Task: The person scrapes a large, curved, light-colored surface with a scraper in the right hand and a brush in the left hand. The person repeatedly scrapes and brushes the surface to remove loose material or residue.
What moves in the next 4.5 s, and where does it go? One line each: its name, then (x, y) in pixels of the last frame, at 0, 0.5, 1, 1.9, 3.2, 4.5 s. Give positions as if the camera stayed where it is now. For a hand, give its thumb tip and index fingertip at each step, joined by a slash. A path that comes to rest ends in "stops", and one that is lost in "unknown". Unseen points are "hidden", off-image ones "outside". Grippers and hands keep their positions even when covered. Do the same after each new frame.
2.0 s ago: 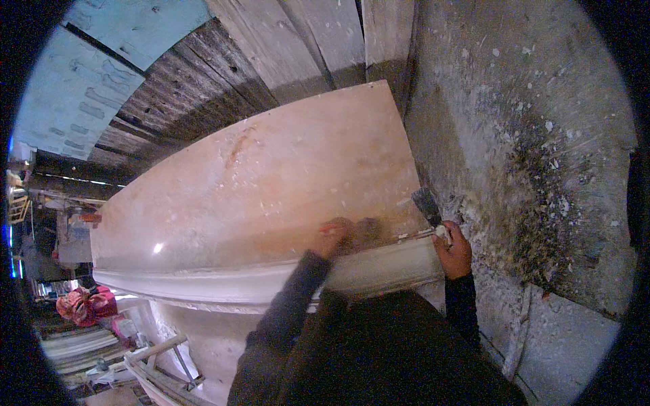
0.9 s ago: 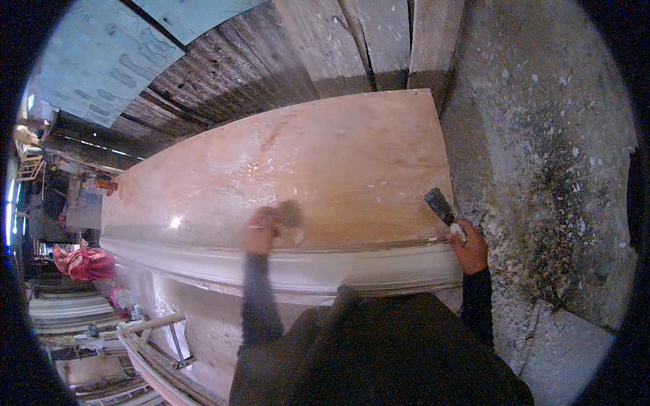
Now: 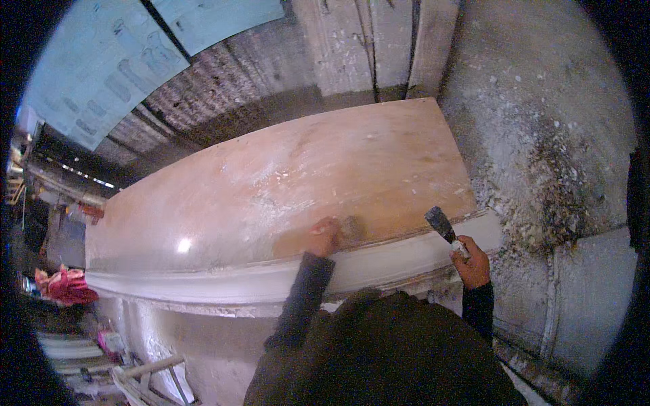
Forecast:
metal scraper with white handle: (447, 231) (473, 242) (494, 229) (489, 209) (500, 215) (468, 196)
paintbrush with red-tipped handle: (342, 227) (290, 212) (429, 193) (325, 224) (329, 191) (376, 235)
left hand: (320, 224)/(323, 226) (288, 210)/(290, 207) (422, 199)/(419, 193) (319, 225)/(314, 222) (332, 185)/(327, 191) (370, 244)/(366, 241)
right hand: (456, 254)/(462, 240) (474, 265)/(483, 253) (499, 249)/(505, 236) (497, 227)/(498, 213) (504, 231)/(507, 219) (476, 203)/(473, 198)

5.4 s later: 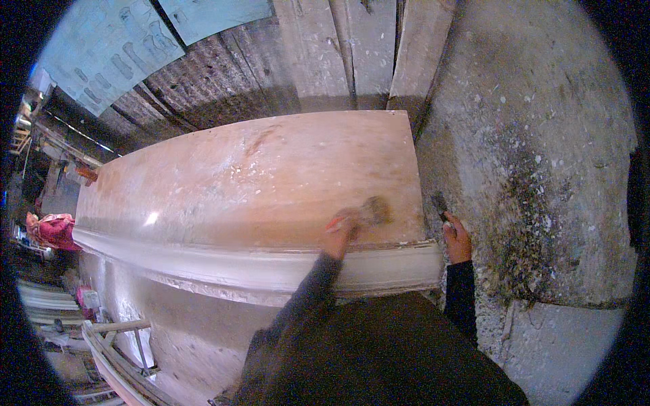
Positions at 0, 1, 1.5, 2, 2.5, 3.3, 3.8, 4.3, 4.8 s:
metal scraper with white handle: (443, 212) (442, 232) (425, 232) (404, 231) (437, 223) (456, 229) (445, 227) (352, 193) (332, 192)
paintbrush with red-tipped handle: (363, 214) (419, 231) (316, 226) (292, 249) (311, 242) (379, 203) (387, 216) (280, 246) (285, 243)
left hand: (353, 218)/(355, 217) (413, 229)/(414, 227) (307, 228)/(308, 225) (287, 255)/(287, 250) (300, 247)/(303, 246) (391, 208)/(394, 210) (378, 218)/(381, 216) (276, 259)/(276, 254) (283, 258)/(283, 253)
right hand: (446, 226)/(448, 213) (445, 250)/(449, 235) (434, 242)/(436, 230) (421, 234)/(422, 227) (447, 226)/(448, 220) (459, 241)/(464, 234) (451, 238)/(454, 228) (363, 206)/(356, 195) (339, 203)/(332, 196)

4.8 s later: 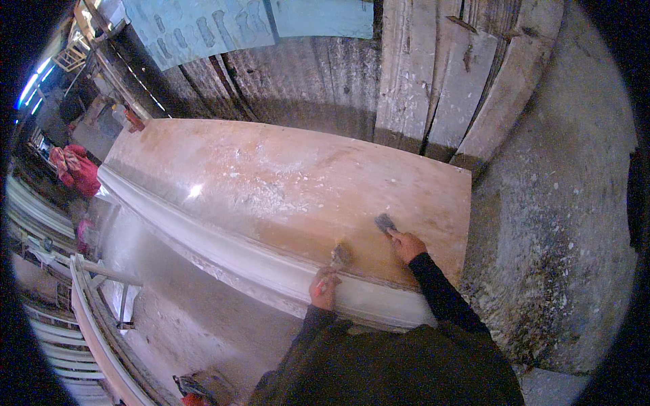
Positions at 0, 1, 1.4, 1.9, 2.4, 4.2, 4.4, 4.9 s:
metal scraper with white handle: (389, 228) (397, 214) (401, 224) (401, 207) (390, 219) (358, 219) (342, 190) (353, 187)
paintbrush with red-tipped handle: (336, 263) (339, 267) (334, 266) (336, 267) (334, 267) (346, 272) (346, 269) (346, 266)
left hand: (330, 277)/(331, 272) (337, 282)/(337, 276) (335, 282)/(332, 276) (335, 282)/(332, 276) (334, 284)/(333, 278) (345, 290)/(344, 282) (344, 288)/(345, 279) (344, 281)/(344, 274)
right hand: (393, 241)/(387, 232) (398, 224)/(397, 217) (402, 233)/(399, 225) (401, 215)/(400, 210) (392, 227)/(390, 220) (362, 228)/(358, 221) (347, 201)/(344, 195) (353, 195)/(352, 190)

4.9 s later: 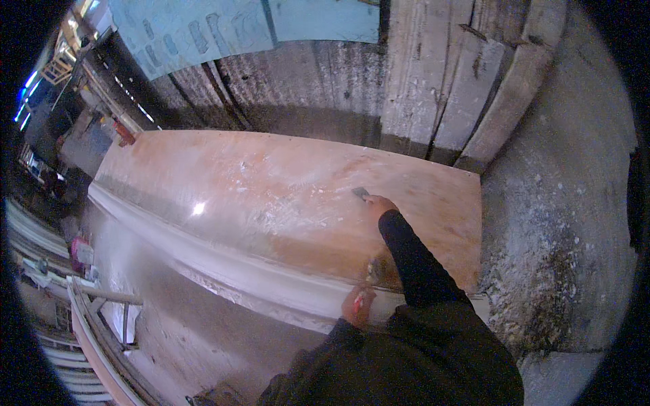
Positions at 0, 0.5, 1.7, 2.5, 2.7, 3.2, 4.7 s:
metal scraper with white handle: (365, 197) (469, 272) (481, 270) (489, 277) (493, 277) (479, 273) (481, 273)
paintbrush with red-tipped handle: (370, 278) (368, 242) (427, 229) (335, 179) (378, 185) (424, 193) (396, 181)
left hand: (370, 293)/(368, 286) (352, 239)/(355, 239) (429, 237)/(430, 232) (344, 178)/(336, 176) (373, 192)/(371, 190) (432, 196)/(431, 193) (410, 191)/(408, 191)
right hand: (366, 205)/(364, 199) (470, 281)/(469, 273) (473, 286)/(482, 273) (481, 287)/(487, 278) stops

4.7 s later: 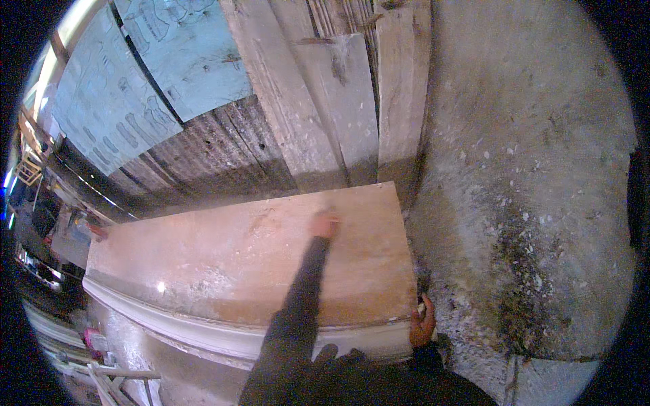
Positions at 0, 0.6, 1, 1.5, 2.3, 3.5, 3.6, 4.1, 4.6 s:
metal scraper with white handle: (422, 292) (423, 289) (387, 285) (354, 249) (301, 258) (261, 282) (259, 286) (254, 285) (249, 280)
paintbrush with red-tipped handle: (328, 216) (356, 245) (240, 302) (228, 318) (218, 294) (225, 301) (223, 301) (206, 295) (192, 295)
left hand: (345, 222)/(344, 222) (356, 249)/(359, 249) (242, 304)/(243, 300) (225, 326)/(228, 322) (209, 298)/(214, 296) (221, 305)/(222, 300) (218, 305)/(220, 300) (199, 301)/(202, 296) (185, 302)/(188, 298)
right hand: (419, 310)/(430, 297) (415, 308)/(426, 294) (392, 299)/(391, 286) (357, 262)/(359, 253) (297, 271)/(303, 263) (257, 280)/(265, 274) (256, 293)/(264, 286) (253, 292)/(256, 283) (249, 291)/(253, 282)

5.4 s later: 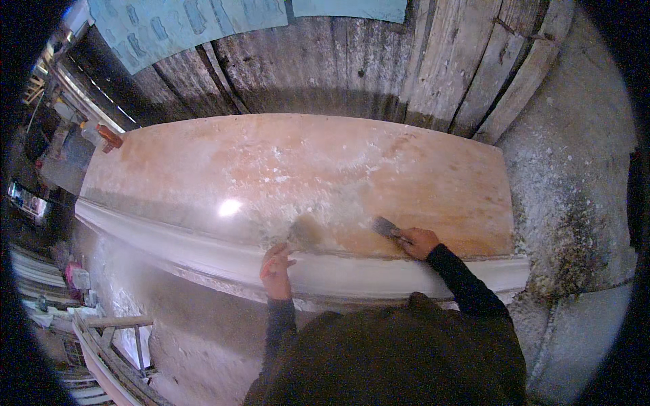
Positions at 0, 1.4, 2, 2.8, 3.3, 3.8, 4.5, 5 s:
metal scraper with white handle: (392, 231) (289, 231) (355, 235) (297, 236) (376, 228) (326, 217) (360, 210) (461, 234)
paintbrush with red-tipped handle: (295, 239) (255, 254) (253, 259) (240, 269) (239, 268) (255, 252) (282, 245) (284, 232)
left hand: (282, 253)/(286, 246) (248, 271)/(247, 264) (242, 276)/(245, 268) (228, 291)/(229, 281) (230, 287)/(232, 279) (242, 273)/(244, 264) (277, 258)/(281, 253) (283, 228)/(282, 228)
right hand: (398, 242)/(393, 234) (298, 238)/(294, 231) (366, 242)/(365, 234) (305, 241)/(304, 235) (380, 230)/(382, 225) (335, 221)/(337, 215) (369, 219)/(372, 212) (460, 244)/(465, 239)

